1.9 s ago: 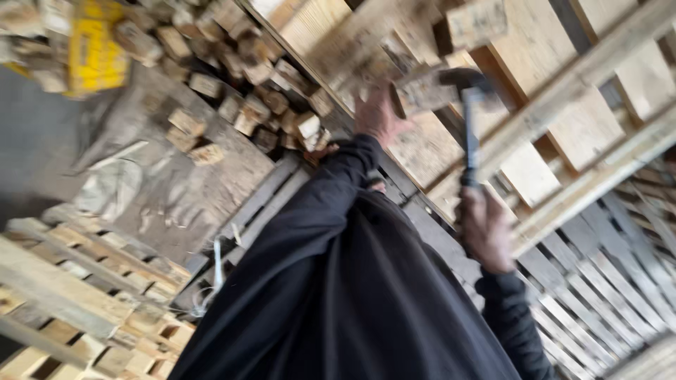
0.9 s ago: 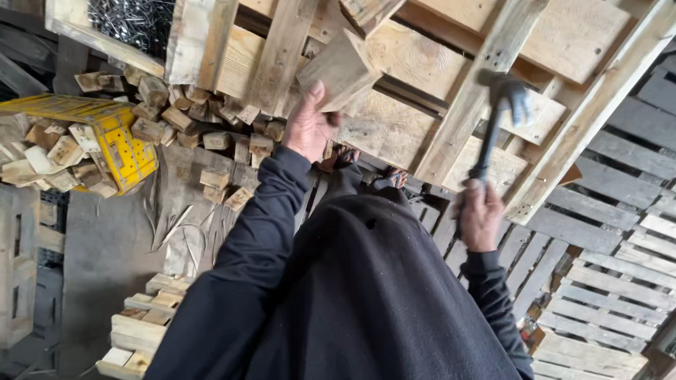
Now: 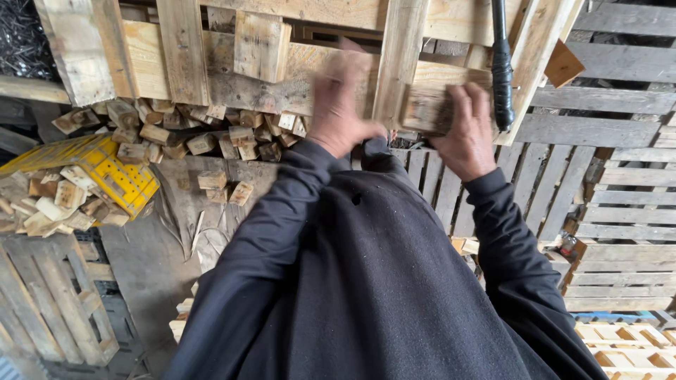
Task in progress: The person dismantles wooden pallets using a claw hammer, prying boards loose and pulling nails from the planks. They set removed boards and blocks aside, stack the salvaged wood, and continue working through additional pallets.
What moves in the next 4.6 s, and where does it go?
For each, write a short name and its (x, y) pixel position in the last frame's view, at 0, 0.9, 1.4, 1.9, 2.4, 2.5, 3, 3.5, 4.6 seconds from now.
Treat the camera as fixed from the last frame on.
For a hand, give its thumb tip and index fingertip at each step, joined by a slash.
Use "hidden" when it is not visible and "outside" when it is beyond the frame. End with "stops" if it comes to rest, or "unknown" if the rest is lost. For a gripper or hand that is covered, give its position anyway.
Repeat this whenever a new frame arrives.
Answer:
weathered grey-brown wooden block: (435, 108) (335, 93) (273, 88) stops
pale wooden block: (261, 46) (249, 88) (258, 89) (258, 92) (258, 92) (258, 92) (249, 90) (259, 83) (253, 82)
cracked brown wooden block: hidden hidden hidden hidden hidden (357, 3) (364, 86) (359, 81) (369, 78)
left hand: (379, 126)/(354, 60) (226, 107)/(231, 58) (274, 117)/(233, 43) (318, 131)/(290, 58) (312, 109)/(314, 64) (314, 111)/(313, 64) (311, 118)/(296, 56) (277, 107)/(248, 51) (282, 105)/(247, 48)
right hand: (428, 134)/(451, 86) (350, 109)/(358, 64) (315, 122)/(327, 38) (366, 24)/outside unknown

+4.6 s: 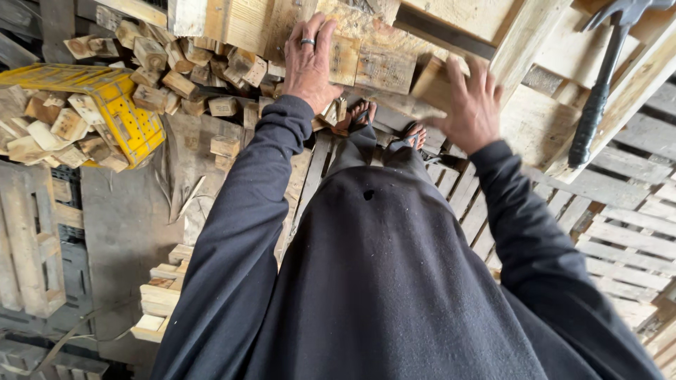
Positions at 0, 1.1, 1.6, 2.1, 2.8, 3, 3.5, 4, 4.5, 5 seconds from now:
cracked brown wooden block: (440, 84) (431, 72) (467, 106) (505, 103) (533, 129) (515, 138) (472, 111) (525, 141) (522, 141) (528, 146)
left hand: (341, 89)/(331, 21) (314, 74)/(320, 2) (291, 64)/outside (291, 62)/outside (404, 99)/(414, 31) (458, 135)/(465, 91) (462, 137)/(451, 90) (446, 151)/(433, 119) (312, 89)/(280, 36) (306, 61)/(331, 22)
right hand: (423, 116)/(449, 60) (450, 96)/(474, 45) (494, 118)/(475, 91) (497, 129)/(532, 87) (540, 141)/(544, 111) (550, 152)/(515, 125) (471, 142)/(493, 103) (513, 161)/(536, 123) (513, 170)/(542, 124) (515, 172)/(549, 131)

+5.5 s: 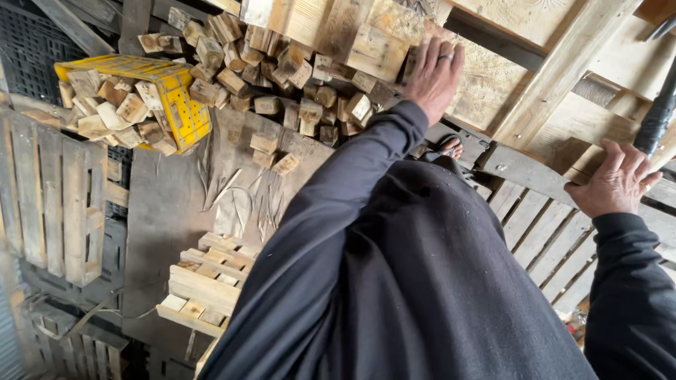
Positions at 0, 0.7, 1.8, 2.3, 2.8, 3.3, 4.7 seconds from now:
weathered grey-brown wooden block: (425, 68) (477, 106) (613, 119) hidden hidden hidden hidden
cracked brown wooden block: (583, 161) (557, 167) (542, 133) hidden hidden hidden hidden
orange wooden plank: outside outside outside outside (649, 98) (641, 138) (623, 105)
dark reddish-brown plank: hidden hidden hidden (630, 59) (630, 59) (593, 58) (616, 94)
left hand: (437, 83)/(466, 37) (465, 144)/(499, 96) (546, 148)/(587, 86) (645, 192)/(650, 167) (553, 129)/(546, 106) (539, 73)/(538, 43) (550, 143)/(520, 124)
right hand: (565, 188)/(606, 149) (544, 187)/(575, 150) (515, 154)/(542, 112) (646, 180)/(663, 169) (596, 145)/(602, 146) (568, 189)/(561, 185) (571, 161)/(565, 152)

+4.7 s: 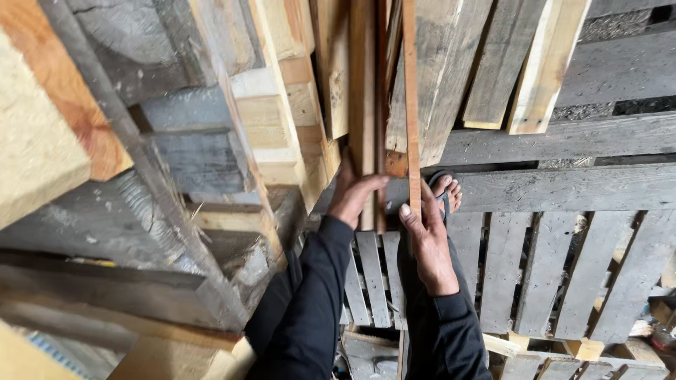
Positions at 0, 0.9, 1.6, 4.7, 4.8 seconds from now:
orange wooden plank: (411, 100) (427, 71) (451, 147) outside outside
dark reddish-brown plank: (367, 106) (450, 140) (345, 82) hidden hidden
left hand: (385, 177)/(357, 152) (389, 106)/(369, 98) (375, 97)/(359, 93) outside outside
right hand: (405, 207)/(414, 180) (445, 256)/(408, 232) (444, 253)/(422, 220) outside outside

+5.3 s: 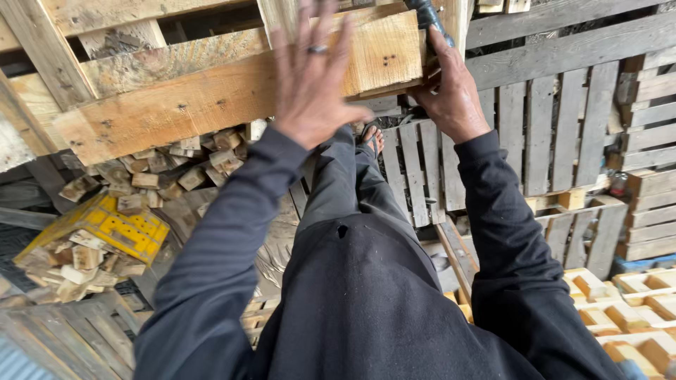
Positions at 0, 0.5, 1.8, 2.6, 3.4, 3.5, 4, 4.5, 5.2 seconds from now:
orange wooden plank: (238, 93) (244, 92) (249, 85) (248, 85) (252, 83) (252, 84) (250, 85) (248, 88) (244, 92)
left hand: (367, 123)/(338, 16) (378, 89)/(370, 9) (358, 106)/(354, 11) (354, 100)/(352, 9) (376, 108)/(359, 18) (375, 121)/(356, 59) (368, 99)/(347, 24) unknown
right hand: (411, 92)/(436, 30) (386, 87)/(405, 34) (397, 104)/(419, 51) (377, 89)/(387, 20) (411, 115)/(460, 59) (403, 135)/(439, 90) (423, 85)/(441, 14) (402, 84)/(411, 47) (398, 92)/(397, 36)

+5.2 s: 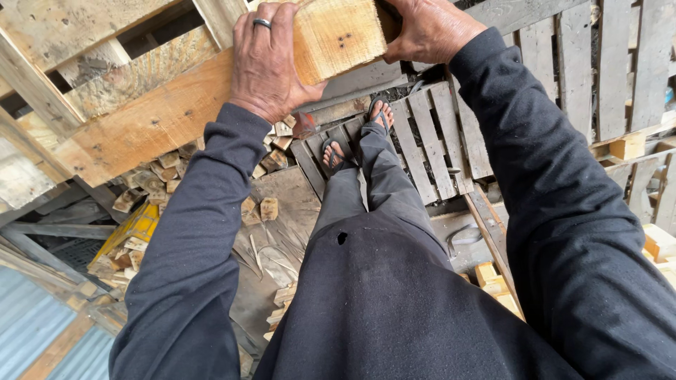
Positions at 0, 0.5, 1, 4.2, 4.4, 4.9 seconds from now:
orange wooden plank: (220, 93) (218, 90) (248, 66) hidden hidden (97, 170)
handful of nails: hidden hidden hidden hidden (48, 128) (38, 151)
left hand: (325, 86)/(291, 3) (330, 79)/outside (406, 26)/outside outside/(12, 130) (3, 123)/(18, 131) outside
right hand: (386, 60)/outside (401, 67)/(381, 17) (394, 62)/(390, 24) outside/(7, 90) outside/(15, 93) (38, 148)/(51, 147)

